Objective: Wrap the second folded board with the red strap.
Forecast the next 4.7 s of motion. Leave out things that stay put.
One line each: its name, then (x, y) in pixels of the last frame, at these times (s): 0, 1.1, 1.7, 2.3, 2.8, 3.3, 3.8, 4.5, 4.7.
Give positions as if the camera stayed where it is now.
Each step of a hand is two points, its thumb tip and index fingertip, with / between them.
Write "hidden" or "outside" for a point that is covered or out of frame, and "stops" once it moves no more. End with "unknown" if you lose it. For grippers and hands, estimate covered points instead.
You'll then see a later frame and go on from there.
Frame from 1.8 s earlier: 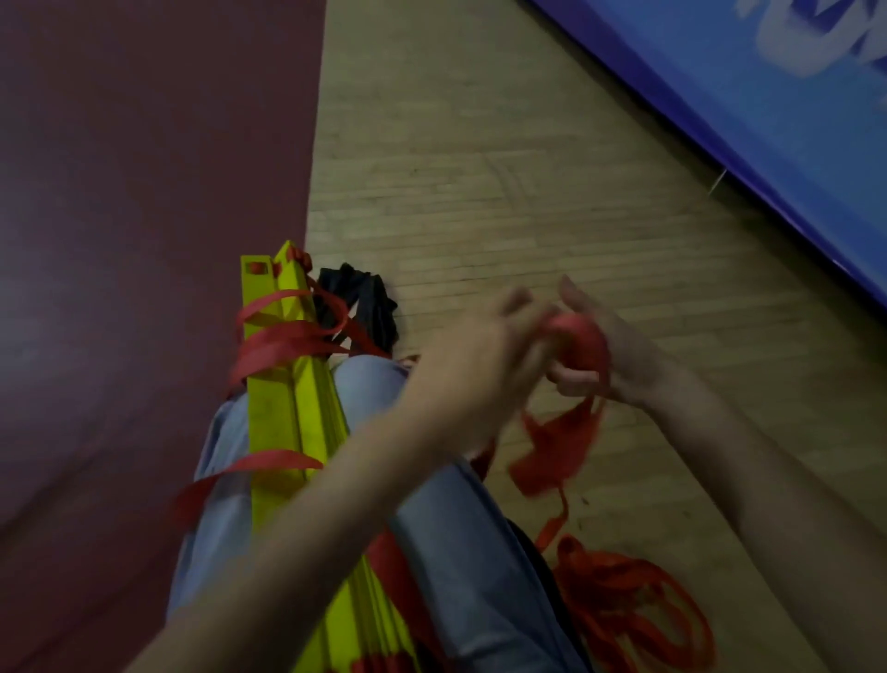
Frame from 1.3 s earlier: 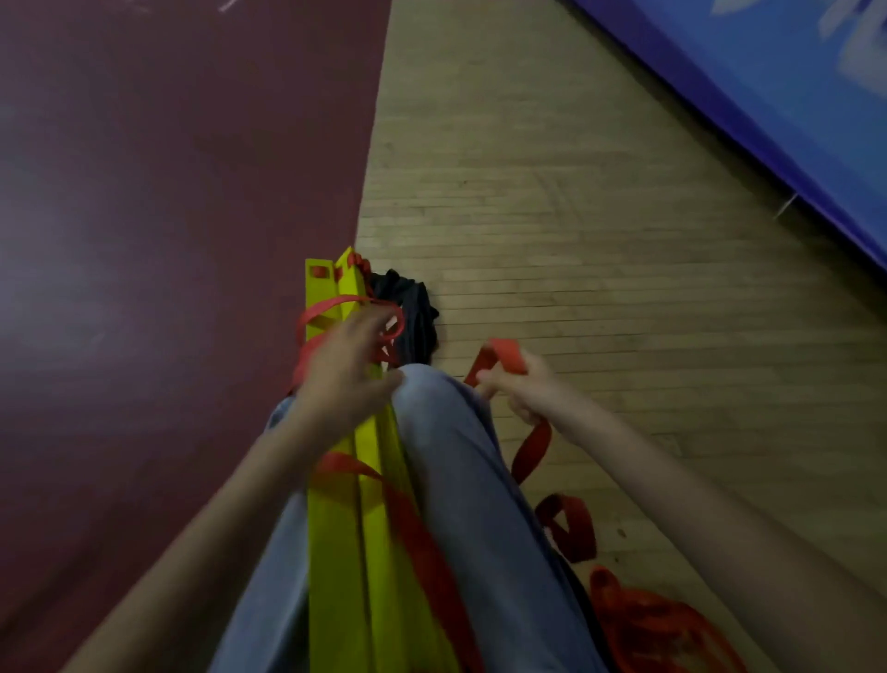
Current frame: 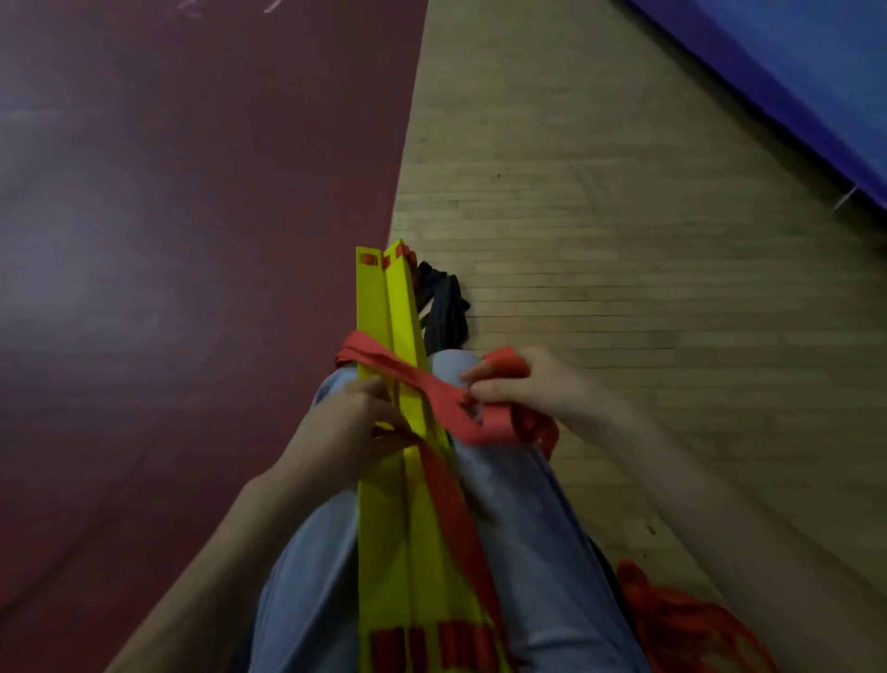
yellow folded slat board: (402, 472) (409, 461) (397, 457) (391, 448) (389, 438) (382, 433) stops
long red strap: (478, 413) (565, 430) (602, 435) (507, 402) (565, 415) (548, 381) (491, 441) (680, 479) (682, 502)
left hand: (416, 438)/(419, 426) (428, 444)/(400, 394) (495, 417)/(450, 331) (516, 431)/(510, 391) (393, 348)/(362, 300) (555, 449)/(565, 433) (581, 564)/(600, 522) (484, 419)/(471, 379) (484, 422)/(469, 383)
right hand: (468, 390)/(464, 380) (655, 453)/(613, 407) (665, 418)/(657, 403) (503, 430)/(482, 406) (621, 453)/(622, 453) (549, 349)/(524, 361) (473, 438)/(488, 433) (740, 466)/(736, 458) (748, 482)/(749, 446)

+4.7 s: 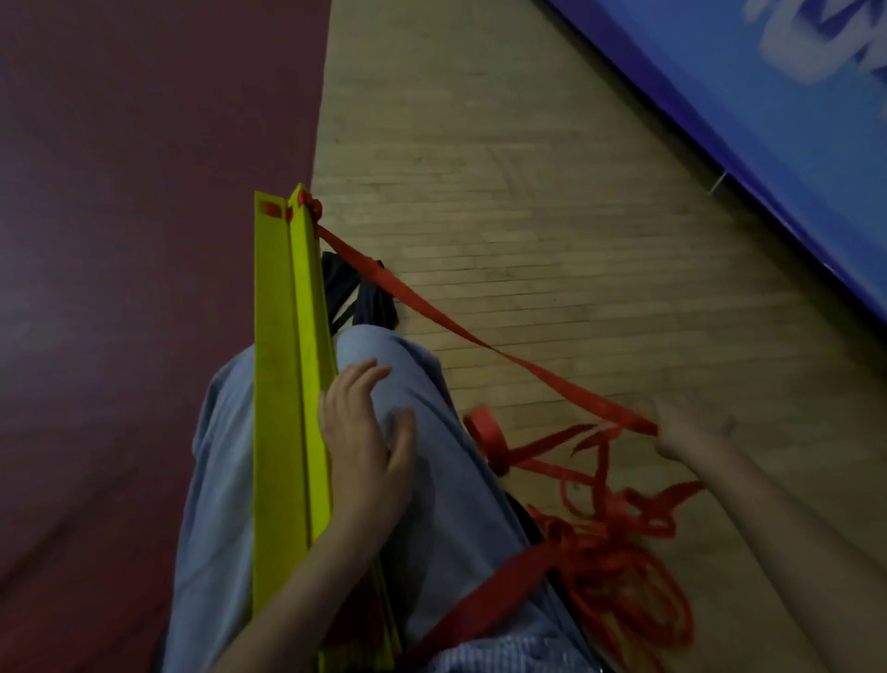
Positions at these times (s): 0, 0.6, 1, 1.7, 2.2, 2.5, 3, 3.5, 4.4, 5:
yellow folded slat board: (298, 423) (313, 423) (327, 417) (333, 370) (293, 204) (299, 185) (317, 267) (304, 240) (308, 238) (304, 219)
long red strap: (596, 458) (503, 579) (503, 579) (292, 196) outside (345, 53) (288, 40) outside outside outside
left hand: (406, 402)/(390, 365) (358, 392)/(347, 359) (287, 313)/(277, 312) (359, 315)/(313, 284) (327, 126)/(294, 97) (346, 234)/(320, 172) (369, 328)/(356, 273) (357, 208)/(347, 155) (369, 207)/(368, 186) (356, 190)/(364, 139)
right hand: (649, 434)/(649, 402) (278, 334)/(320, 334) (303, 290)/(314, 320) (297, 268)/(310, 268) (225, 14)/outside outside outside (390, 47)/(380, 52) outside outside

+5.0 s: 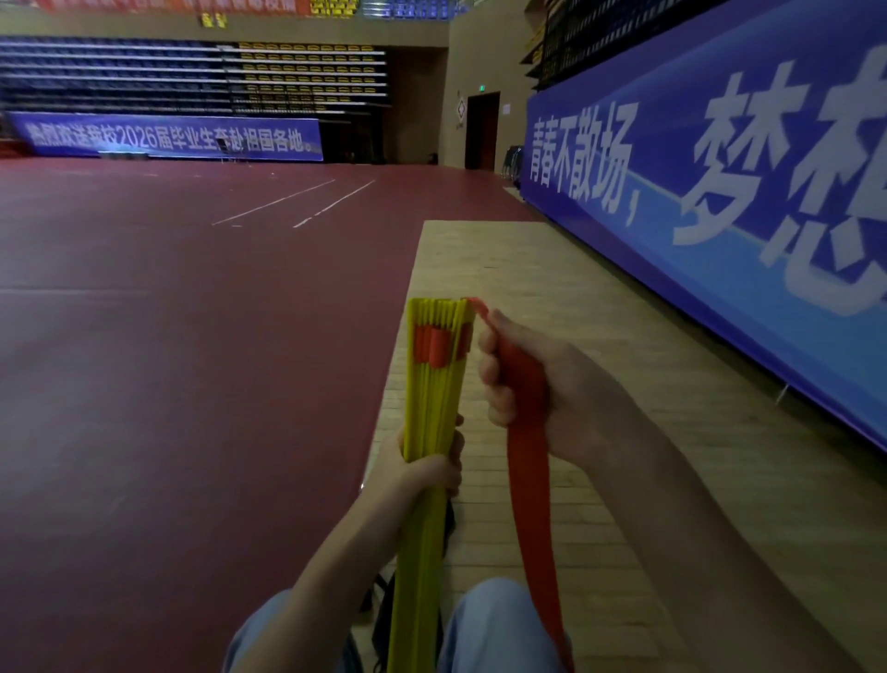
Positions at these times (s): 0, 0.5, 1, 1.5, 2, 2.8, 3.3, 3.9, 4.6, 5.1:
yellow folded slat board: (423, 506) (405, 510) (387, 513) (385, 454) (399, 510) (376, 460) (377, 454) (371, 437) (335, 431) (379, 494)
long red strap: (527, 416) (450, 464) (418, 488) (431, 459) (431, 546) (436, 536) (422, 551) (426, 555) (428, 541) (481, 547)
right hand: (479, 313)/(479, 347) (414, 407)/(404, 457) (402, 452)/(387, 501) (417, 481)/(392, 522) (408, 541)/(389, 587) (444, 552)/(438, 585) (425, 604)/(415, 621) (464, 629)/(463, 659) (456, 594)/(442, 586) (490, 554)/(460, 535)

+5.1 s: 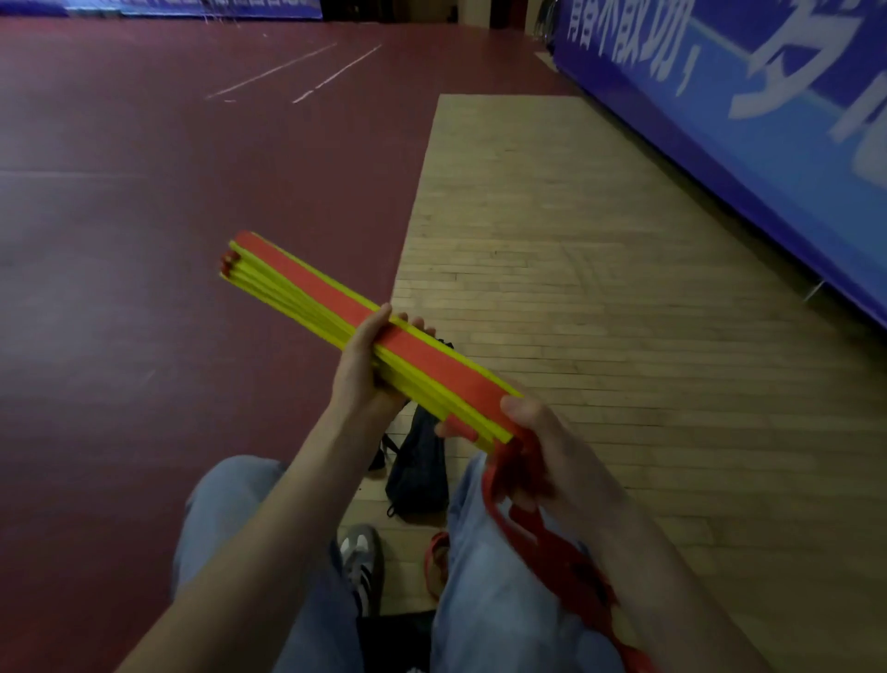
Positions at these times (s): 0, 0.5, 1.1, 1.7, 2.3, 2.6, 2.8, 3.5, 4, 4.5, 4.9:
yellow folded slat board: (371, 340) (421, 377) (409, 408) (383, 354) (357, 359) (370, 366) (366, 366) (337, 341) (347, 365) (359, 346) (368, 338)
long red strap: (478, 395) (521, 422) (445, 294) (442, 149) (441, 219) (479, 213) (476, 181) (449, 87) (444, 151) (486, 205) (473, 83)
left hand: (395, 300)/(413, 318) (516, 425)/(530, 326) (432, 213)/(423, 252) (393, 9)/(418, 96) (435, 194)/(476, 169) (483, 171)/(488, 170) (413, 143)/(467, 192) (324, 56)/(412, 56) (350, 6)/(404, 81) (412, 137)/(380, 117) (396, 84)/(409, 63)
right hand: (484, 392)/(455, 379) (478, 362)/(464, 361) (422, 197)/(398, 258) (403, 16)/(411, 102) (403, 102)/(387, 101) (470, 88)/(441, 158) (441, 67)/(414, 178) (408, 53)/(352, 69) (392, 131)/(400, 238) (508, 103)/(434, 172) (504, 34)/(477, 105)

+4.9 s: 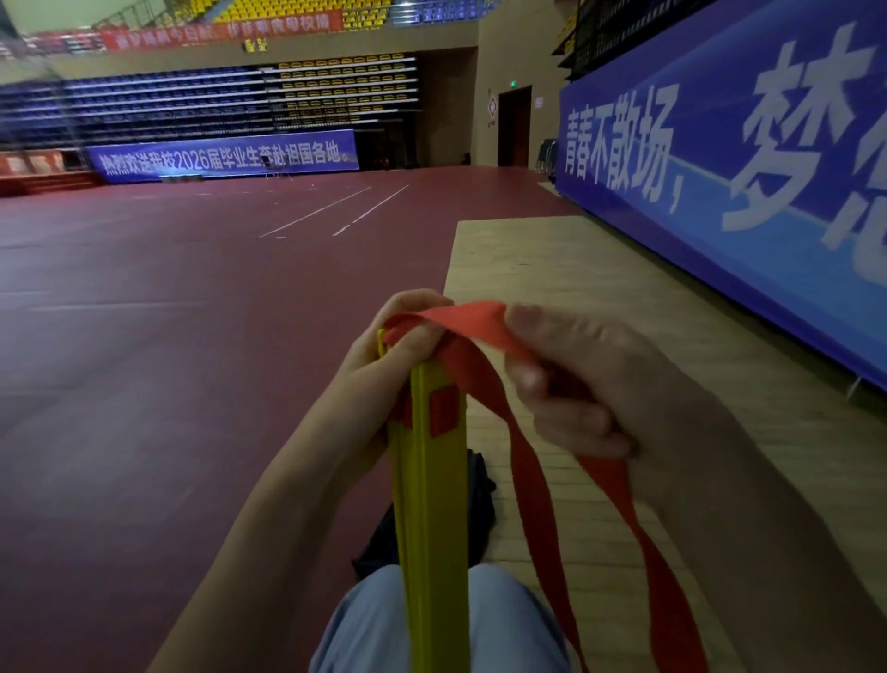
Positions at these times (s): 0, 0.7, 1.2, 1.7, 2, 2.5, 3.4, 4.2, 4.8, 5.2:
yellow folded slat board: (431, 506) (441, 528) (434, 522) (436, 551) (424, 562) (429, 527) (376, 553) (409, 549) (369, 551) (362, 556)
long red strap: (499, 340) (497, 432) (477, 443) (471, 513) (454, 494) (443, 463) (411, 471) (423, 472) (402, 490) (396, 495)
left hand: (448, 328)/(456, 320) (467, 355)/(465, 336) (448, 365)/(456, 329) (479, 413)/(469, 369) (452, 416)/(464, 397) (472, 383)/(468, 367) (365, 439)/(438, 429) (397, 404)/(376, 337) (392, 388)/(328, 337) (376, 389)/(314, 342)
right hand: (517, 329)/(503, 366) (491, 421)/(465, 396) (476, 417)/(462, 420) (458, 444)/(434, 459) (452, 511)/(430, 535) (425, 481)/(428, 526) (419, 458)/(427, 452) (419, 483)/(395, 525) (357, 490)/(348, 507) (348, 496)/(343, 508)

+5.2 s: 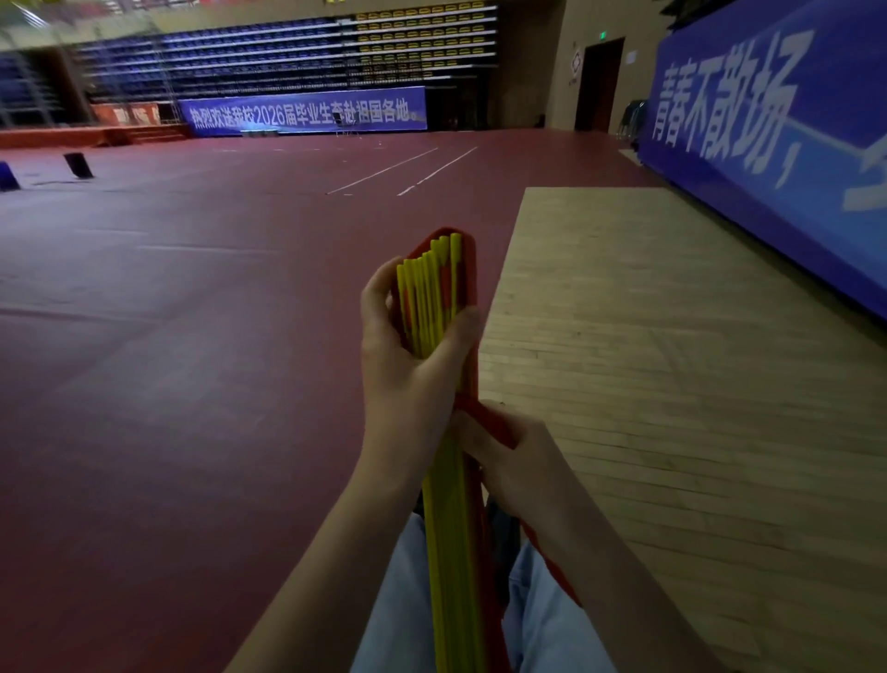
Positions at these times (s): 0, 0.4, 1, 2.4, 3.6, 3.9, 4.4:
yellow folded slat board: (452, 465) (455, 470) (478, 447) (476, 418) (491, 444) (500, 433) (492, 445)
long red strap: (485, 416) (494, 416) (501, 362) (499, 338) (510, 344) (511, 351) (504, 344)
left hand: (477, 309)/(422, 256) (481, 344)/(455, 291) (491, 339)/(528, 296) (508, 312)/(482, 174) (545, 300)/(534, 242) (544, 310)/(566, 252) (547, 268)/(535, 228)
right hand: (441, 409)/(432, 422) (442, 411)/(453, 410) (480, 372)/(495, 362) (515, 305)/(507, 324) (523, 331)/(533, 340) (540, 333)/(511, 331) (533, 317)/(482, 329)

